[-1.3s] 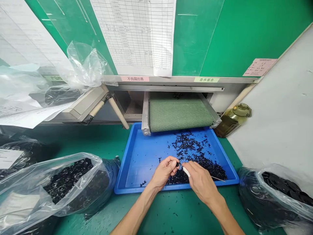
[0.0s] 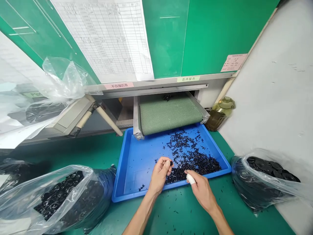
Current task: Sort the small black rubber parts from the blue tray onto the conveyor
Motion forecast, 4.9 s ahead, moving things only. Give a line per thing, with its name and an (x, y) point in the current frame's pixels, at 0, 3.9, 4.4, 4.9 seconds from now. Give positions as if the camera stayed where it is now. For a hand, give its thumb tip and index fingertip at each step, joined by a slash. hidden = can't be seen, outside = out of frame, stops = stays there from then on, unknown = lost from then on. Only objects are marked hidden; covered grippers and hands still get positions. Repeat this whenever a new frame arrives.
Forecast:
round black rubber piece: hidden (167, 99) (169, 101) (184, 196)
left hand: (169, 161)/(170, 163) (164, 110)/(167, 109) (167, 100)/(167, 99) (181, 192)/(177, 183)

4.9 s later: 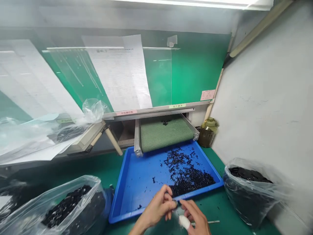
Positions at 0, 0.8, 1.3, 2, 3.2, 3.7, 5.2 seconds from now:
thin metal trimming tool: (207, 223) (201, 228) (194, 219) hidden hidden hidden hidden
round black rubber piece: (176, 204) outside (172, 197) hidden hidden hidden hidden
handful of black rubber discs: hidden hidden hidden (162, 124) (162, 158) (163, 162) (157, 160)
left hand: (175, 202)/(171, 195) (173, 233)/outside (173, 194)/(171, 198) (161, 158)/(161, 158) (163, 156)/(165, 159) (166, 158)/(167, 164) (163, 156)/(165, 158)
right hand: (178, 222)/(174, 209) outside (174, 199)/(171, 195) (168, 128)/(164, 126) (166, 156)/(164, 154) (172, 163)/(170, 164) (168, 128)/(166, 127)

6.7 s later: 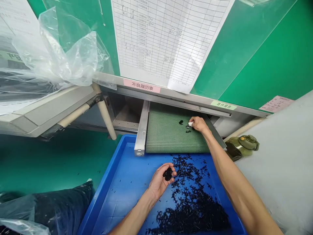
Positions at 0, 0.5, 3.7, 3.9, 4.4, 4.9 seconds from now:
small black rubber part: hidden hidden (211, 187) (214, 229) outside outside
left hand: (170, 165)/(172, 166) (172, 164)/(173, 167) (214, 192)/(207, 179) (218, 234)/(211, 214) unknown
right hand: (193, 125)/(189, 124) (193, 137)/(189, 131) outside outside outside outside

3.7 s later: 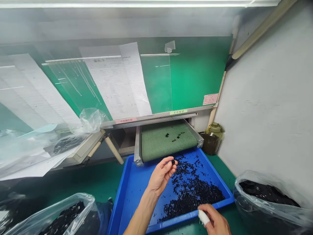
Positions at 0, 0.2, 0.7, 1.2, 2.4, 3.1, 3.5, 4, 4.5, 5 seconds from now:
thin metal trimming tool: hidden hidden hidden outside hidden hidden hidden (228, 205) (223, 208) (222, 206)
small black rubber part: (173, 162) (171, 179) (163, 216) (158, 223) (168, 197) hidden hidden hidden hidden hidden
small black rubber part: (167, 135) (167, 135) (167, 135) (167, 135) (167, 135) (167, 135) (183, 155) (183, 188) (180, 190) (179, 189)
left hand: (173, 163)/(173, 159) (170, 179)/(171, 174) (161, 221)/(165, 210) (154, 230)/(159, 218) (167, 199)/(166, 194) (182, 140)/(181, 139) (184, 155)/(183, 153) (183, 194)/(183, 187) (177, 196)/(178, 191) (176, 193)/(178, 190)
right hand: (202, 218)/(197, 212) (203, 218)/(194, 213) (195, 230)/(179, 216) (182, 230)/(165, 220) (177, 201)/(170, 193) (194, 210)/(181, 196) (209, 191)/(197, 178) (201, 199)/(184, 187) (197, 203)/(180, 192) (191, 198)/(181, 191)

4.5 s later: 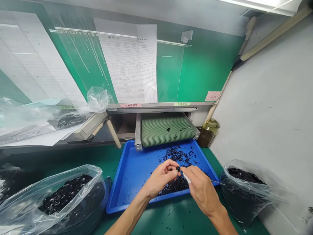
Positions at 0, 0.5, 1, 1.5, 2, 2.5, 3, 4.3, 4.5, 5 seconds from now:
thin metal trimming tool: (214, 181) (214, 180) hidden hidden hidden hidden hidden (208, 185) (209, 181) (199, 198)
small black rubber part: (168, 129) (168, 129) (168, 129) (168, 129) (172, 129) (178, 143) (178, 161) (169, 173) (169, 172) (171, 165)
left hand: (179, 171)/(179, 168) (178, 169)/(178, 168) (178, 165)/(177, 165) (167, 130)/(167, 136) (173, 128)/(171, 128) (179, 142)/(178, 143) (178, 160)/(178, 159) (171, 174)/(170, 176) (171, 174)/(170, 176) (173, 167)/(171, 171)
right hand: (193, 178)/(179, 170) (188, 174)/(180, 169) (183, 170)/(177, 169) (187, 180)/(176, 173) (188, 185)/(178, 175) (194, 178)/(185, 169) (199, 176)/(189, 167) (184, 180)/(172, 174) (180, 176)/(172, 173) (179, 172)/(173, 166)

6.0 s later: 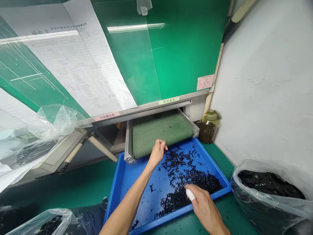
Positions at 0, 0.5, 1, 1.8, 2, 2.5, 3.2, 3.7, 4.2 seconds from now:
thin metal trimming tool: outside outside outside outside outside outside (196, 204) (203, 232) hidden
small black rubber part: (163, 143) (159, 195) outside outside outside outside (148, 234) (151, 217) (159, 201)
left hand: (166, 141)/(166, 144) (159, 197)/(165, 186) outside/(159, 222) outside outside outside outside/(156, 234) (152, 217)/(157, 216) (160, 200)/(164, 191)
right hand: (198, 197)/(184, 187) (194, 215)/(180, 202) outside/(167, 231) outside outside outside (173, 225)/(163, 232) (172, 218)/(161, 213) (176, 202)/(169, 195)

